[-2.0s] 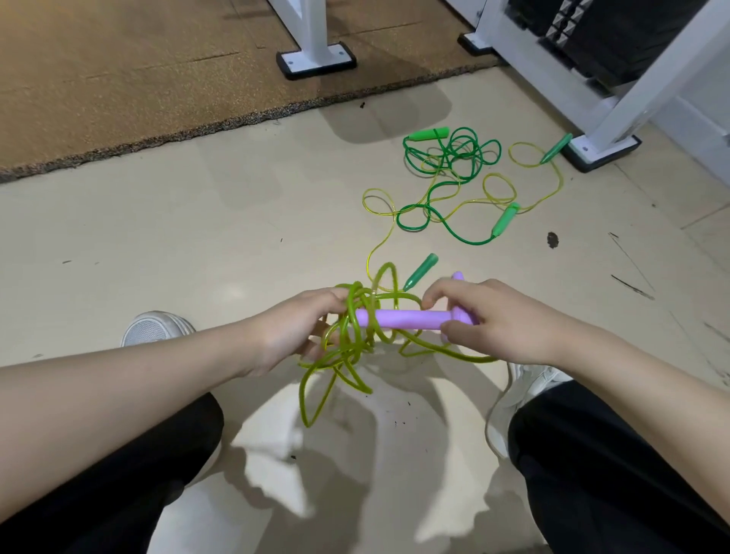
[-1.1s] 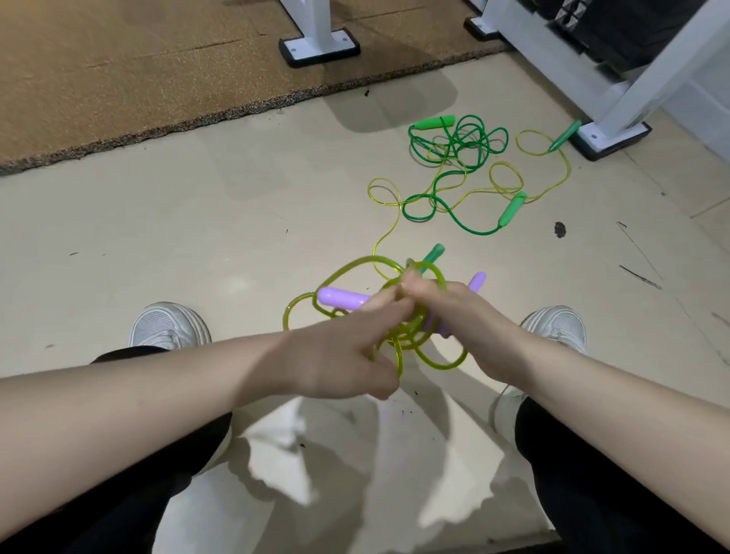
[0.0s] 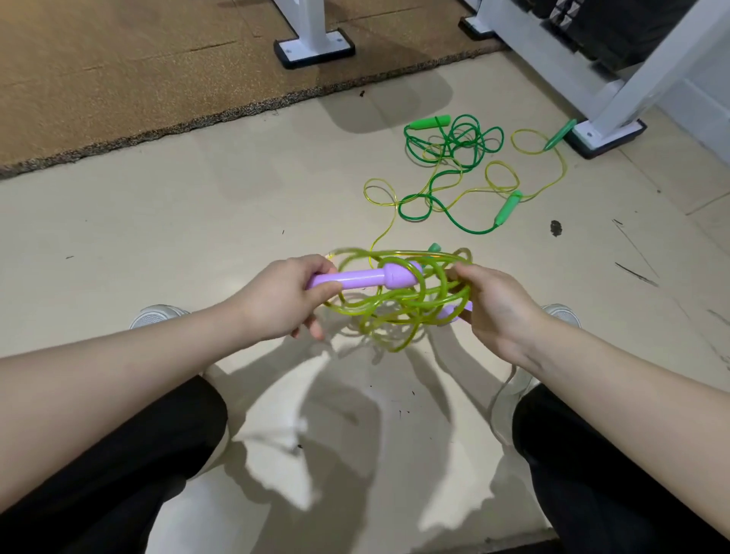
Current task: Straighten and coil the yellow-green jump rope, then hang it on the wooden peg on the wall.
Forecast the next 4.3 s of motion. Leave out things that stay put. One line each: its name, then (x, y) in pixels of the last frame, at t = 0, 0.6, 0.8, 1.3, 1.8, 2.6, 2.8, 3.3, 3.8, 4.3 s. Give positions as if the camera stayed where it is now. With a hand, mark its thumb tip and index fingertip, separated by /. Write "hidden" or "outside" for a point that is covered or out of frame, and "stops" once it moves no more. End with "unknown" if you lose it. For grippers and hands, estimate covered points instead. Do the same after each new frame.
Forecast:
yellow-green jump rope with purple handles: (408, 292) (417, 315) (429, 321) (381, 280) (381, 258) (363, 386) (363, 386) (375, 369) (368, 297) (346, 284)
left hand: (338, 281)/(339, 290) (355, 301)/(355, 274) (420, 362)/(405, 360) (323, 264)/(314, 275) (236, 240)/(241, 259) (215, 277)/(201, 255) (294, 317)/(312, 285) (333, 391)/(332, 336) (244, 292)/(251, 298) (223, 326)/(236, 319)
right hand: (448, 267)/(444, 274) (451, 296)/(423, 297) (446, 296)/(429, 283) (466, 307)/(485, 310) (557, 264)/(554, 263) (475, 353)/(479, 326) (427, 360)/(418, 359) (424, 307)/(427, 305) (533, 311)/(534, 326) (525, 271)/(471, 255)

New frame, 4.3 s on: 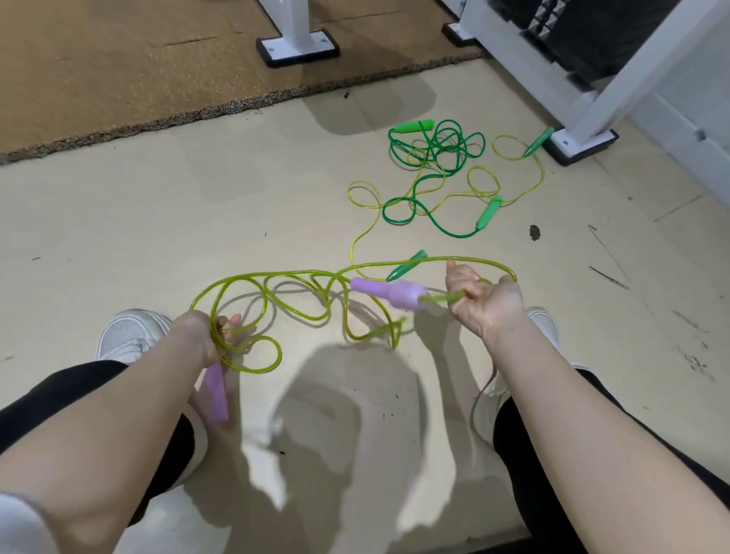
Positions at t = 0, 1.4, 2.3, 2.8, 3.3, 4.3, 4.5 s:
yellow-green jump rope with purple handles: (331, 288) (354, 325) (357, 313) (361, 320) (344, 332) (321, 322) (340, 331)
left hand: (203, 330)/(217, 324) (191, 311)/(183, 300) (367, 324)/(355, 319) (409, 334)/(414, 337) (407, 399)/(430, 379) (410, 361)/(381, 364) (362, 302)/(387, 307)
right hand: (506, 276)/(454, 260) (499, 282)/(480, 262) (472, 235)/(446, 243) (452, 216)/(441, 209) (468, 323)/(466, 322) (379, 335)/(422, 339) (417, 347)/(450, 347)

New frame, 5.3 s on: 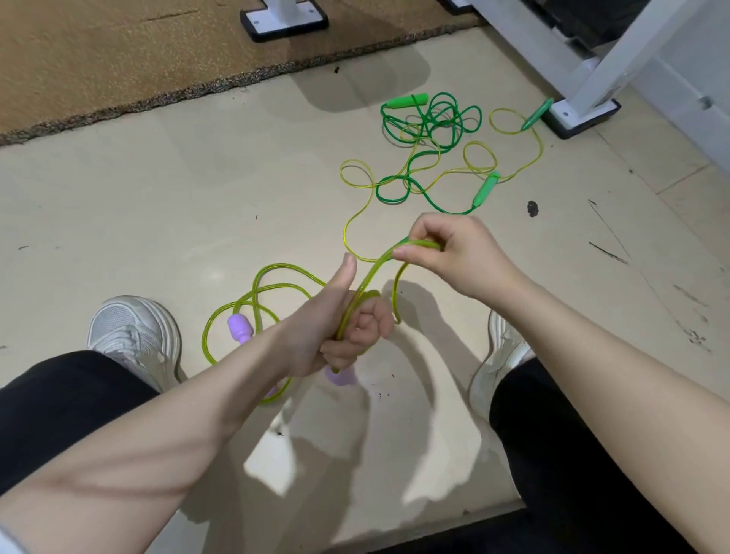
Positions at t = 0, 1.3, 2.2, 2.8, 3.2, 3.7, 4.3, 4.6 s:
yellow-green jump rope with purple handles: (342, 306) (296, 305) (314, 302) (389, 313) (305, 292) (284, 280) (339, 306) (284, 273)
left hand: (358, 254)/(393, 333) (292, 234)/(300, 241) (310, 245)/(326, 252) (410, 296)/(462, 330) (286, 230)/(309, 231) (250, 227)/(241, 222) (358, 340)/(364, 352) (291, 251)/(325, 213)
right hand: (389, 251)/(414, 257) (385, 394)/(376, 399) (359, 381)/(347, 368) (381, 328)/(392, 333) (414, 301)/(396, 296) (498, 272)/(505, 262) (470, 184)/(472, 203) (414, 295)/(427, 313)

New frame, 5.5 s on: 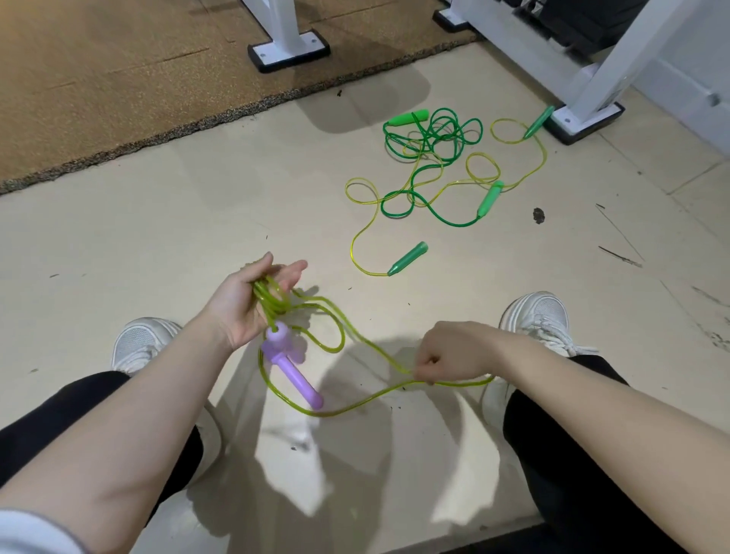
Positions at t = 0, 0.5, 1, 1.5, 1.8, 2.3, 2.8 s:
yellow-green jump rope with purple handles: (285, 311) (324, 308) (281, 284) (337, 300) (299, 283) (367, 311) (331, 254)
left hand: (287, 252)/(289, 270) (330, 251)/(376, 318) (291, 236)/(305, 238) (340, 240)/(413, 304) (307, 235)/(324, 247) (384, 243)/(419, 357) (369, 230)/(362, 224)
right hand: (417, 367)/(437, 383) (376, 206)/(390, 238) (359, 402)/(345, 378) (376, 311)/(400, 310) (364, 383)/(369, 379) (387, 231)/(406, 272) (405, 352)/(380, 351)

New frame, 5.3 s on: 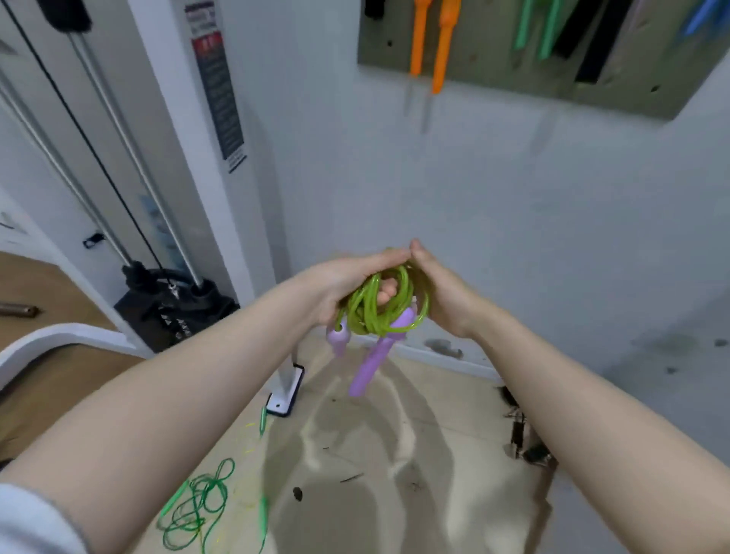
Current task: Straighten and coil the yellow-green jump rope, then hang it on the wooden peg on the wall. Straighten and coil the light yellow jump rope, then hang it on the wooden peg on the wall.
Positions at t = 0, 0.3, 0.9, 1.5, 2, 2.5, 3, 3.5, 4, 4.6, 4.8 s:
yellow-green jump rope with purple handles: (382, 306) (469, 174) outside outside outside outside outside hidden hidden hidden hidden
left hand: (404, 249)/(396, 275) (485, 140)/(462, 165) outside outside outside outside outside (448, 152)/(455, 145) (267, 383)/(274, 379) outside outside
right hand: (398, 237)/(377, 271) (474, 171)/(466, 153) outside outside outside outside outside (517, 177)/(499, 186) (376, 406)/(381, 415) outside outside

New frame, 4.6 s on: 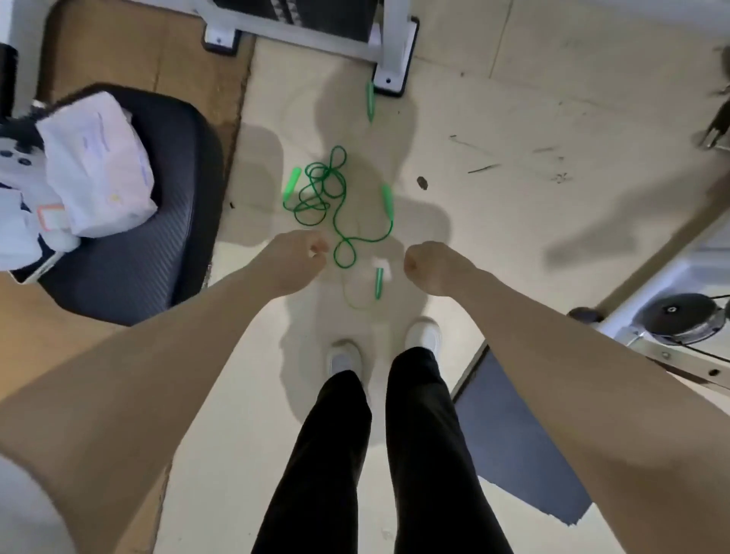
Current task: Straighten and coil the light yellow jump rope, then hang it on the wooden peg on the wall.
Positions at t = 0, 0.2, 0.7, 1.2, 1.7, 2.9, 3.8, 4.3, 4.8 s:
light yellow jump rope with green handles: (348, 211) (348, 211) (338, 244) (372, 201) (559, 186) outside outside hidden hidden
left hand: (322, 251)/(329, 244) (344, 267)/(350, 263) (327, 284)/(336, 284) (401, 287)/(410, 250) (683, 74)/(661, 164) unknown
right hand: (416, 261)/(421, 276) (404, 293)/(403, 297) (376, 291)/(385, 283) (402, 287)/(405, 285) (645, 298)/(668, 333) unknown

